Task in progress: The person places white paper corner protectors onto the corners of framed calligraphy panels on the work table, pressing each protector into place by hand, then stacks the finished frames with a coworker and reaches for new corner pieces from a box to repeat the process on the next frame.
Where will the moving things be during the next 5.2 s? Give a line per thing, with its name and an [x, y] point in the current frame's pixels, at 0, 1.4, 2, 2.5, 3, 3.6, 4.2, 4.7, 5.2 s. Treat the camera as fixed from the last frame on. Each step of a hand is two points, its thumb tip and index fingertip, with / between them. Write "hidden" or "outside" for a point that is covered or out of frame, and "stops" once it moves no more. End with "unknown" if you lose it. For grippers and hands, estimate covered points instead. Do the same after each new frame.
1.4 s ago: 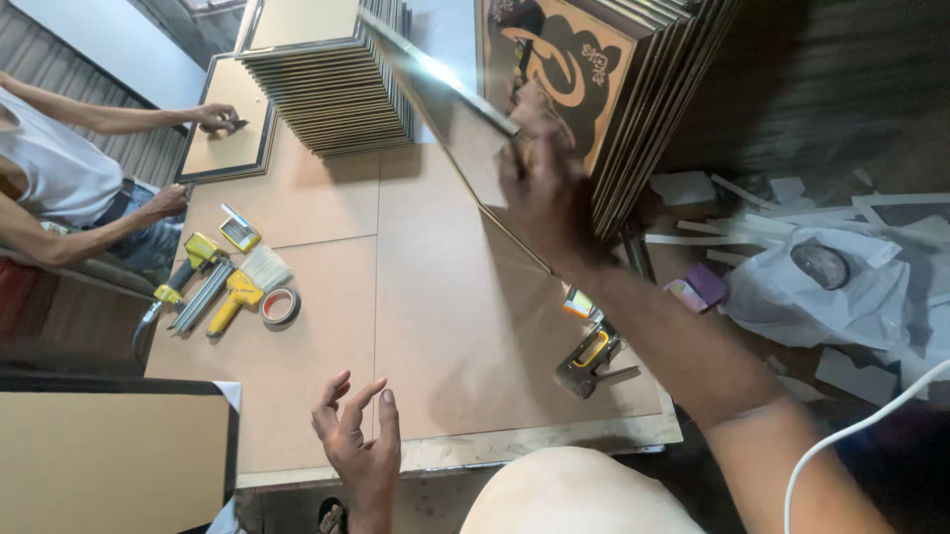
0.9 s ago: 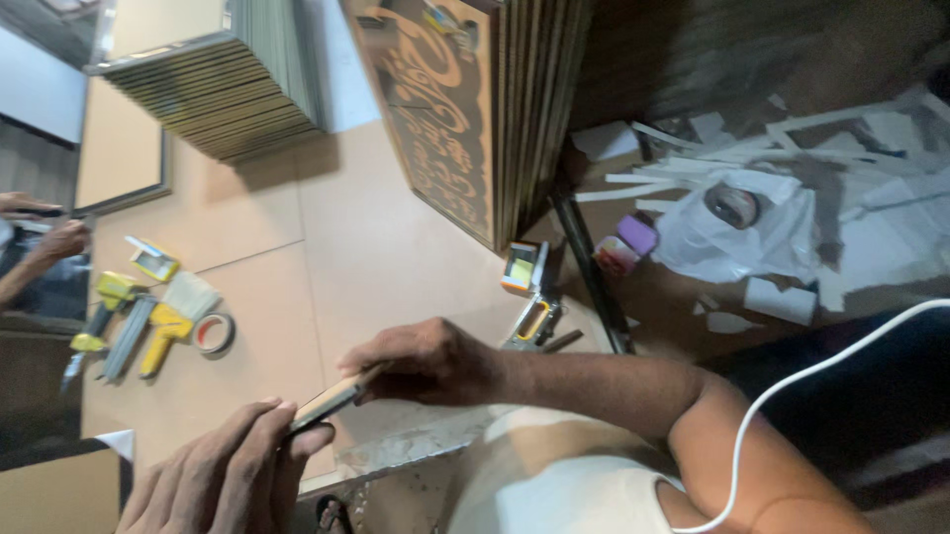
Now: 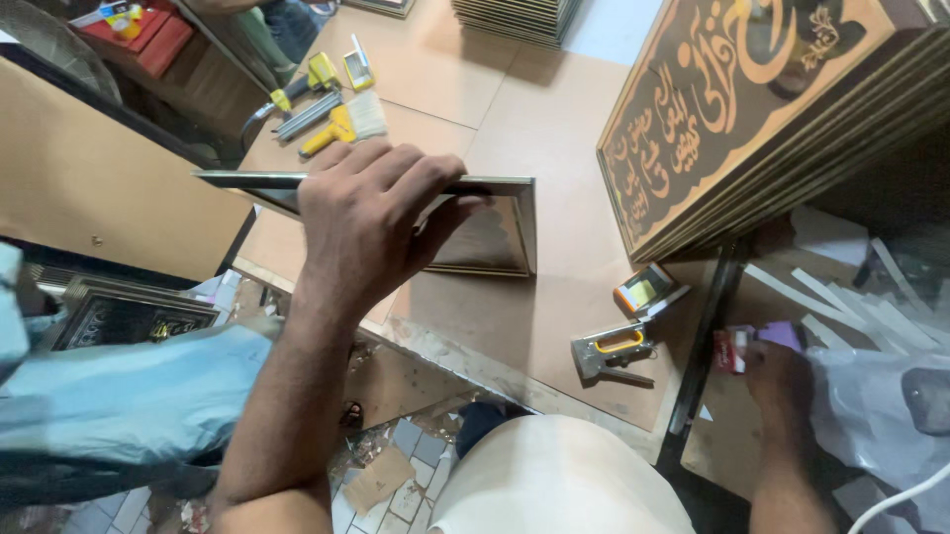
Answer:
black-framed calligraphy panel: [438, 225] [322, 266] [432, 279] [427, 283] [429, 276] [400, 304] [403, 283] [384, 279] [396, 265]
metal staple gun with yellow grip: [612, 353] [612, 353] [601, 361] [558, 360] [566, 347] [637, 340] stops
white paper corner protector: hidden [495, 298] [539, 343] [537, 345] [534, 345] [546, 328] hidden hidden hidden
left hand: [487, 197]/[453, 175] [473, 314]/[483, 276] [545, 360]/[538, 362] [542, 363]/[539, 338] [439, 329]/[399, 322] [460, 318]/[451, 315] [506, 315]/[491, 291] [531, 303]/[540, 287] [535, 293]/[538, 269]
right hand: [731, 345]/[746, 351] [485, 276]/[476, 264] [607, 388]/[617, 364] [558, 372]/[583, 369] [555, 375]/[568, 347] [578, 355]/[587, 327] [725, 360]/[756, 358] [733, 353]/[743, 353] [616, 318]/[622, 310]

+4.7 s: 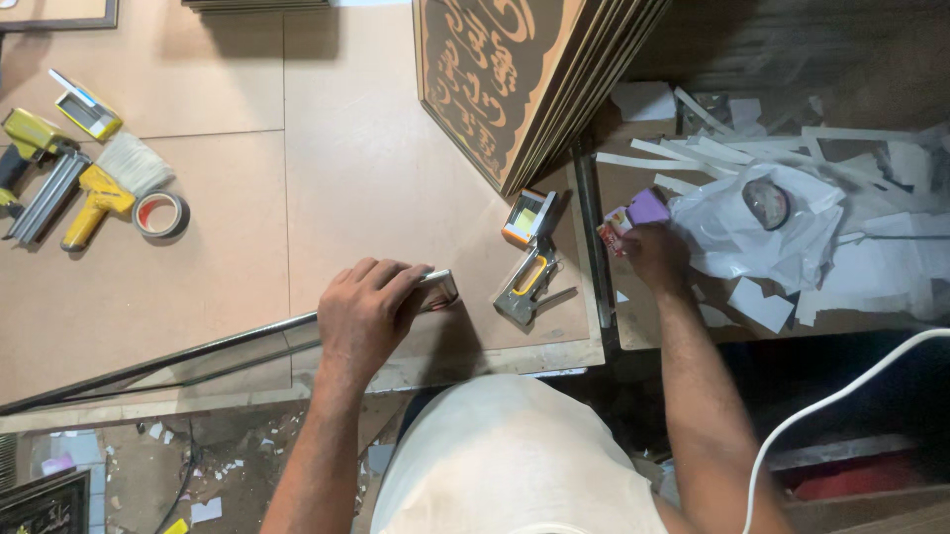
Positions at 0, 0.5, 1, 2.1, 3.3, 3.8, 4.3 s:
black-framed calligraphy panel: [245, 353] [252, 329] [256, 336] [270, 366] [276, 358] [187, 451] [241, 349]
metal staple gun with yellow grip: [525, 285] [525, 285] [525, 285] [516, 301] [484, 299] [504, 297] [504, 297]
white paper corner protector: hidden hidden hidden [335, 232] [337, 226] [219, 315] hidden
white paper corner protector: hidden [491, 232] [443, 262] [419, 308] [422, 314] [356, 308] hidden
left hand: [425, 290]/[426, 269] [424, 276]/[414, 252] [414, 275]/[408, 248] [427, 332]/[425, 332] [213, 408]/[160, 416] outside/[88, 476] [196, 385]/[152, 326]
right hand: [616, 236]/[623, 232] [511, 259]/[513, 248] [452, 274]/[457, 266] [525, 338]/[516, 298] [439, 344]/[443, 317] [392, 315]/[374, 305] [599, 244]/[628, 230]

